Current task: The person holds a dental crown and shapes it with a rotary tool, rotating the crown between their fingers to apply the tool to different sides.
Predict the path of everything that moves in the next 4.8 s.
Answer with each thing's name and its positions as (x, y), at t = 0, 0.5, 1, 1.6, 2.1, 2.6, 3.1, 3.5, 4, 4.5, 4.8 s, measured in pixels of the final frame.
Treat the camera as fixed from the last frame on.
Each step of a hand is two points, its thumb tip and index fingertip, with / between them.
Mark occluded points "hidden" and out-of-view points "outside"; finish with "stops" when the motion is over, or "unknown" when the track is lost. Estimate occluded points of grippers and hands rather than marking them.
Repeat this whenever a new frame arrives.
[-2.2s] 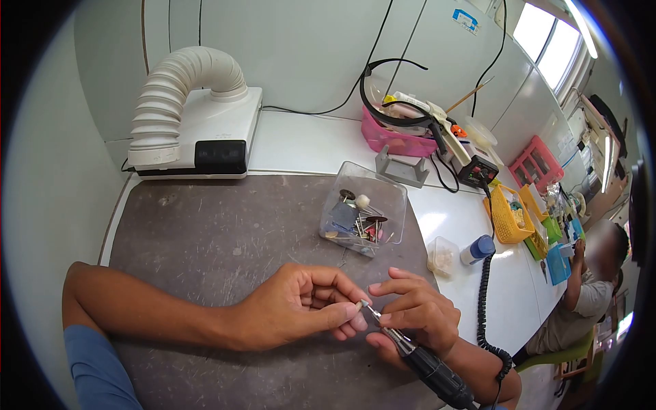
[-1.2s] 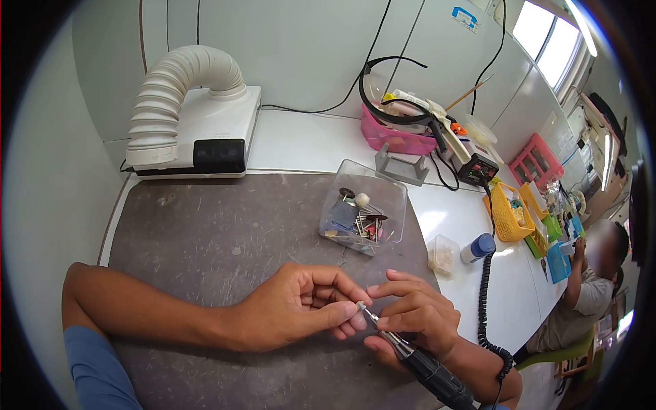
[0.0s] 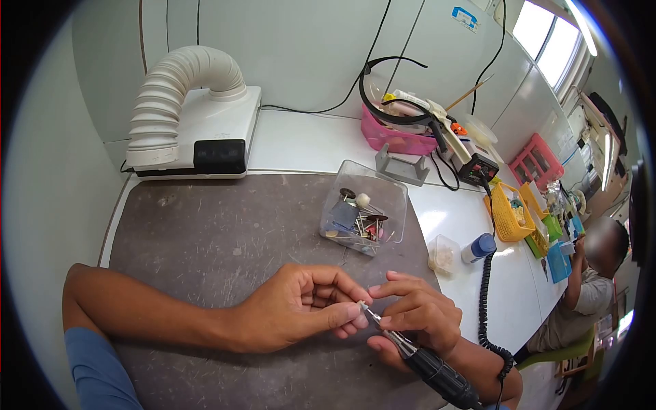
black rotary handpiece: (426, 366) (424, 369) (424, 369) (428, 364) (433, 357) (419, 383) (425, 376) (424, 368) stops
right hand: (364, 338)/(387, 322) (364, 337)/(383, 322) (364, 338)/(384, 323) (366, 334)/(387, 319) (371, 333)/(395, 312) (360, 354)/(380, 342) (367, 345)/(390, 333) (364, 338)/(386, 323) stops

